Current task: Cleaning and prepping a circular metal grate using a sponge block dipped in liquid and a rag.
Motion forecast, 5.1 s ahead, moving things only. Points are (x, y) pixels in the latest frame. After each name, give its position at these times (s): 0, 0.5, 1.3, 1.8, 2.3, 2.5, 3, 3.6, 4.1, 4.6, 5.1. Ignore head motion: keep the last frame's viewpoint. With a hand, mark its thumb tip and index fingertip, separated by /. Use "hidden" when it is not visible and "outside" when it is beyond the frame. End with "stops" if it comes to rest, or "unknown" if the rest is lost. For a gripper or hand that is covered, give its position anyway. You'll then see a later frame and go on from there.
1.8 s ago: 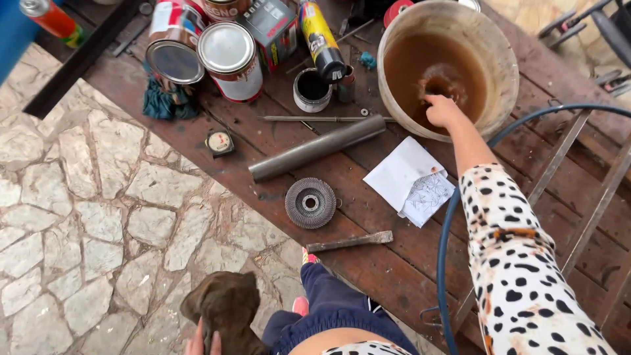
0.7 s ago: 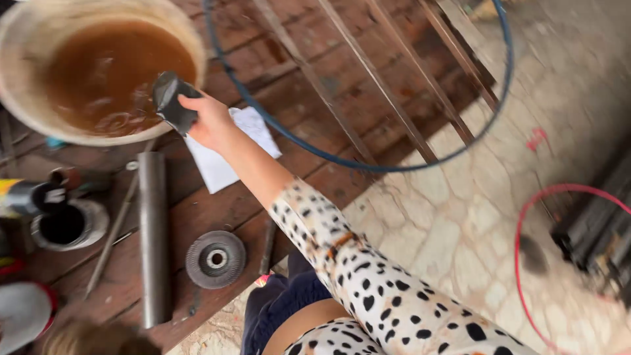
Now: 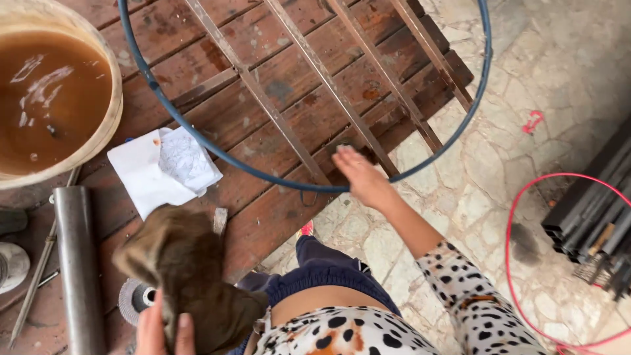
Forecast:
olive-brown rag: (187, 276) (259, 234) (246, 170) stops
dark gray sanding sponge: (349, 158) (347, 165) (343, 163) (333, 163) (339, 158) (349, 159) (341, 167) (339, 170) (335, 165) (346, 159) (351, 159)
left hand: (185, 315)/(163, 288) (260, 254)/(240, 230) (267, 138)/(247, 126) (261, 137)/(244, 128) (258, 138)/(243, 129) stops
right hand: (365, 180)/(332, 155) (367, 183)/(330, 167) (337, 192)/(328, 174) (326, 185)/(320, 168) (328, 180)/(321, 163) (342, 181)/(332, 165) (337, 194)/(325, 179) (331, 196)/(326, 172) (322, 188)/(320, 165) (330, 176)/(331, 155) (341, 182)/(339, 163)

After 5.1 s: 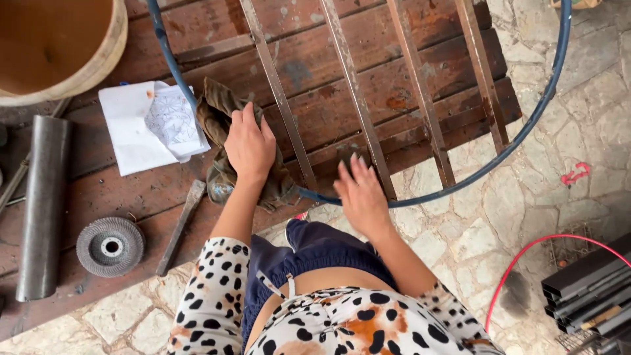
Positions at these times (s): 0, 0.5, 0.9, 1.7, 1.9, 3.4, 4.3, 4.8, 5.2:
dark gray sanding sponge: (353, 164) (347, 163) (357, 164) (343, 178) (331, 176) (349, 164) (347, 165) (346, 172) (332, 168)
right hand: (335, 185)/(340, 163) (324, 185)/(332, 161) (342, 183)/(344, 160) (329, 192)/(329, 172) (318, 195)/(316, 173) (338, 189)/(338, 168) (326, 180)/(333, 159) (330, 185)/(332, 164) (322, 191)/(316, 170)

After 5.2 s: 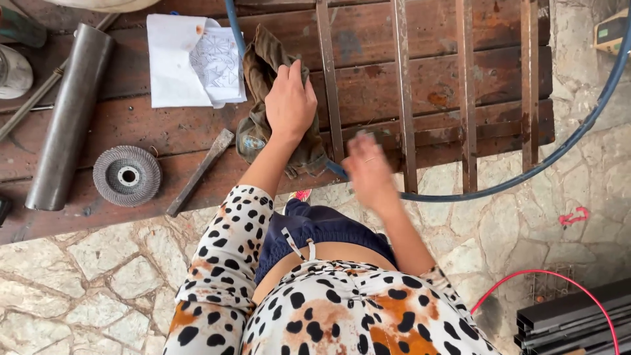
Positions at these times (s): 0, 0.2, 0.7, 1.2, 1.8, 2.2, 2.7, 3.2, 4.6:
dark gray sanding sponge: (365, 147) (385, 149) (379, 153) (360, 153) (373, 156) (377, 145) (386, 148) (376, 155) (381, 150)
right hand: (349, 167)/(348, 145) (369, 156)/(374, 139) (364, 165)/(366, 148) (345, 169)/(346, 148) (355, 168)/(357, 151) (353, 154)/(363, 136) (367, 164)/(371, 147) (353, 167)/(360, 146) (355, 158)/(367, 144)

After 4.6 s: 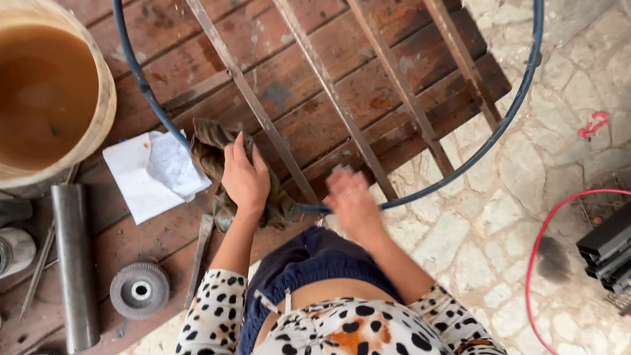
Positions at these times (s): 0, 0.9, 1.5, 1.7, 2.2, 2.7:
olive-brown rag: (237, 176) (231, 180) (335, 176) (331, 168) (321, 165) (302, 140)
dark gray sanding sponge: (344, 179) (414, 182) (481, 150) (491, 144) (501, 127) (514, 135)
left hand: (251, 147)/(240, 134) (243, 155)/(235, 139) (351, 168)/(329, 143) (347, 148)/(337, 129) (332, 142)/(326, 125) (313, 139)/(297, 121)
right hand: (324, 197)/(330, 180) (458, 177)/(423, 168) (535, 142)/(493, 134) (541, 135)/(501, 131) (549, 115)/(513, 112) (564, 118)/(525, 116)

